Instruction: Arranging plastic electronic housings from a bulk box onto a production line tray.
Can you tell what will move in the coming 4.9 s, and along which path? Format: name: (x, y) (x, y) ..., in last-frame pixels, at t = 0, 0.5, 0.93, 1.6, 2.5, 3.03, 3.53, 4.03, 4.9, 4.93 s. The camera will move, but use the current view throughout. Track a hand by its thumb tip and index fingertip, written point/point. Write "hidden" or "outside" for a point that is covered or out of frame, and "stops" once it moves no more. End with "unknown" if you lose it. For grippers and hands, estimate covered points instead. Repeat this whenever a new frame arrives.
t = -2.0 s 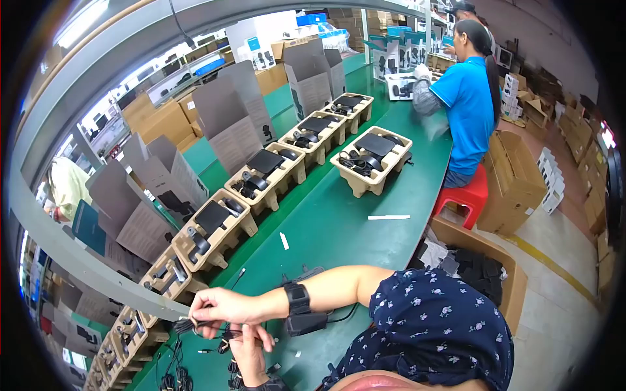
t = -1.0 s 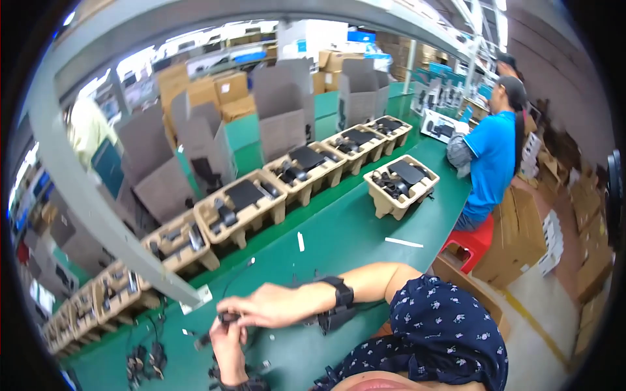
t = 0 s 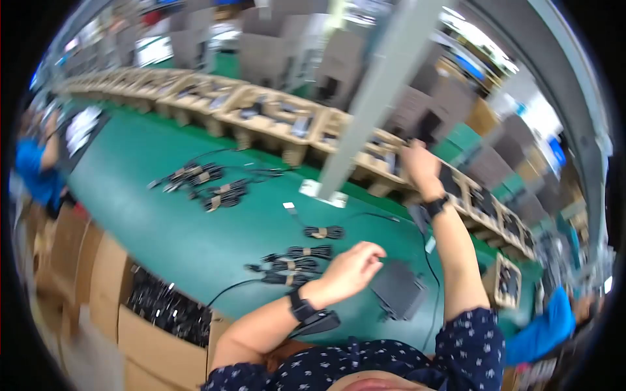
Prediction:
cardboard box flap: (161, 347) (161, 347) (161, 347) (146, 367) (135, 388) stops
bunch of black cables: hidden hidden hidden hidden hidden hidden hidden (164, 312) (77, 285) (70, 278)
left hand: (381, 265)/(383, 254) (355, 225)/(356, 216) (200, 317)/(198, 310) (180, 359)/(179, 356) (166, 315)/(141, 302) (194, 340)/(164, 319) (196, 330)/(170, 320) (170, 323)/(153, 318) (70, 297)/(53, 297) (63, 291)/(46, 290)
right hand: (405, 157)/(411, 153) (419, 149)/(427, 151) (412, 139)/(416, 139) (420, 138)/(426, 141) (435, 147)/(440, 150) (437, 149)/(444, 152) (444, 155)/(448, 157) (442, 158)/(444, 160) stops

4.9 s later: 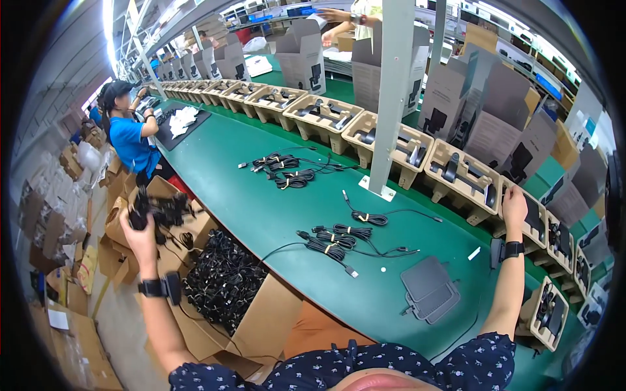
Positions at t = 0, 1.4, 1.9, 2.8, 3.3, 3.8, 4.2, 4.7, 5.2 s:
bunch of black cables: (159, 210) (291, 188) (291, 188) (291, 188) (291, 188) (291, 188) (291, 188) (291, 188) hidden
bunch of black cables: hidden hidden hidden hidden (216, 280) (203, 263) (165, 199) (278, 148) (296, 167)
black square pop filter: (424, 279) (424, 279) (424, 279) (411, 267) (507, 173) (497, 186) (499, 189) stops
left hand: (150, 213)/(134, 207) (245, 299)/(222, 288) (243, 296)/(222, 293) (243, 294)/(224, 288) (234, 286)/(221, 284) (200, 268)/(198, 268) (161, 207)/(158, 206) (273, 154)/(272, 151) (300, 187)/(280, 153)
right hand: (509, 189)/(512, 192) (514, 197)/(518, 195) (523, 258)/(523, 257) (417, 282)/(417, 252) (510, 181)/(511, 187) (503, 189)/(511, 192) (508, 193)/(514, 196) (509, 191)/(518, 187) (350, 187)/(365, 190)

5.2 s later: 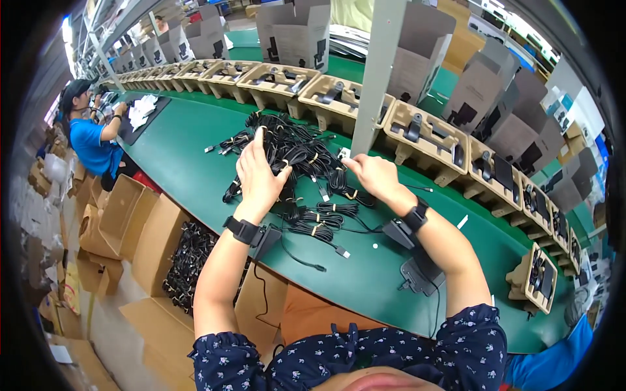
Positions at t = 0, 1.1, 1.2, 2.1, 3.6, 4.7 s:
bunch of black cables: (281, 147) (261, 142) stops
coiled black USB cable: (339, 176) (326, 154) (328, 153) (359, 139) (439, 177) (499, 153)
left hand: (289, 169)/(263, 132) (365, 175)/(366, 154) (366, 177)/(370, 159) (348, 185)/(356, 183) (365, 200)/(370, 198) (349, 192)/(352, 185)
right hand: (345, 165)/(360, 167) (336, 150)/(339, 152) (335, 148)/(340, 153) (353, 150)/(368, 134) (432, 190)/(440, 173) (494, 149)/(504, 151)

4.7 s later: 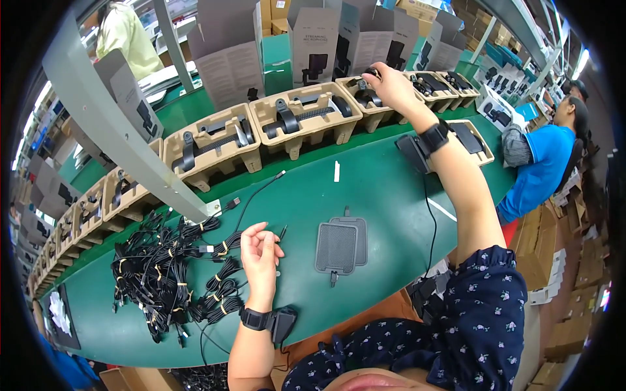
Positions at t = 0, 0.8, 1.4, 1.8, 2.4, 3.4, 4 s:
black square pop filter: (336, 248) (336, 248) (336, 248) (313, 258) (326, 234) (262, 220) (243, 210)
black square pop filter: hidden hidden hidden hidden hidden (468, 146) (492, 139)
coiled black USB cable: (372, 74) (354, 92) (364, 89) stops
left hand: (271, 234)/(267, 225) (266, 247)/(262, 239) (273, 244)/(271, 235) (294, 251)/(280, 230) (301, 262)/(296, 237) (234, 247)/(238, 258) (223, 238)/(228, 250)
right hand: (365, 75)/(374, 70) (353, 87)/(356, 86) (325, 237)/(296, 216) (323, 265)/(296, 241) (411, 149)/(408, 136) (463, 144)/(470, 143) (491, 143)/(492, 148)

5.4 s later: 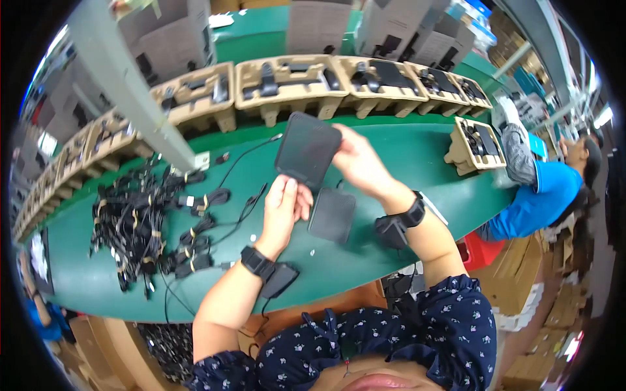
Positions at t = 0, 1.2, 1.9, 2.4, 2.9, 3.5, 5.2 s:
black square pop filter: (308, 150) (331, 63) (336, 69) stops
black square pop filter: (333, 216) (333, 216) (333, 216) (333, 216) (333, 216) (333, 216) (277, 59)
coiled black USB cable: (211, 199) (211, 199) (216, 196) (291, 141) (383, 66) (393, 77) hidden
left hand: (296, 179)/(304, 188) (322, 190)/(319, 182) (326, 197)/(328, 194) (275, 163)/(282, 162) (308, 187)/(310, 174) (306, 188)/(311, 179) (288, 178)/(294, 167)
right hand: (326, 148)/(316, 136) (330, 55)/(342, 45) (227, 199)/(227, 187) (295, 157)/(291, 153) (379, 76)/(384, 60) (385, 64)/(400, 70) (294, 46)/(298, 52)

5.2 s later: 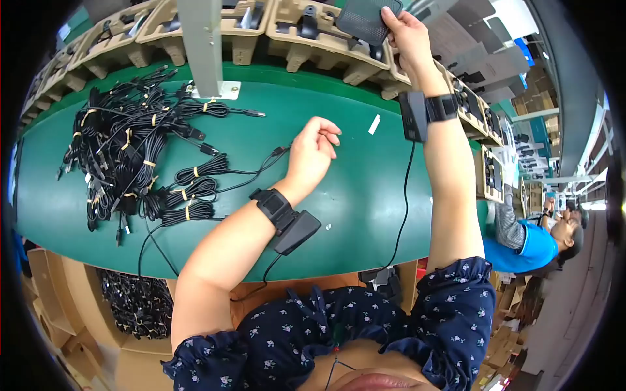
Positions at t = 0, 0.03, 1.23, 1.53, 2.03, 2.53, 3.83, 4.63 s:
black square pop filter: (367, 17) (365, 16) (374, 40) stops
coiled black USB cable: (202, 169) (202, 169) (246, 119) (363, 98) (436, 76) (422, 65) (427, 84) (427, 84)
coiled black USB cable: (191, 192) (191, 192) (191, 192) (191, 192) (191, 192) (191, 192) (185, 198) (356, 104)
left hand: (324, 141)/(336, 133) (326, 142)/(338, 133) (365, 153)/(365, 151) (340, 124)/(344, 121) (349, 148)/(351, 143) (348, 149)/(353, 147) (349, 146)/(353, 144) (336, 122)/(336, 127)
right hand: (385, 13)/(385, 20) (380, 10)/(380, 17) (259, 107)/(257, 108) (369, 93)/(365, 99) (437, 85)/(438, 69) (416, 60)/(424, 59) (203, 210)/(205, 187) (354, 111)/(359, 114)

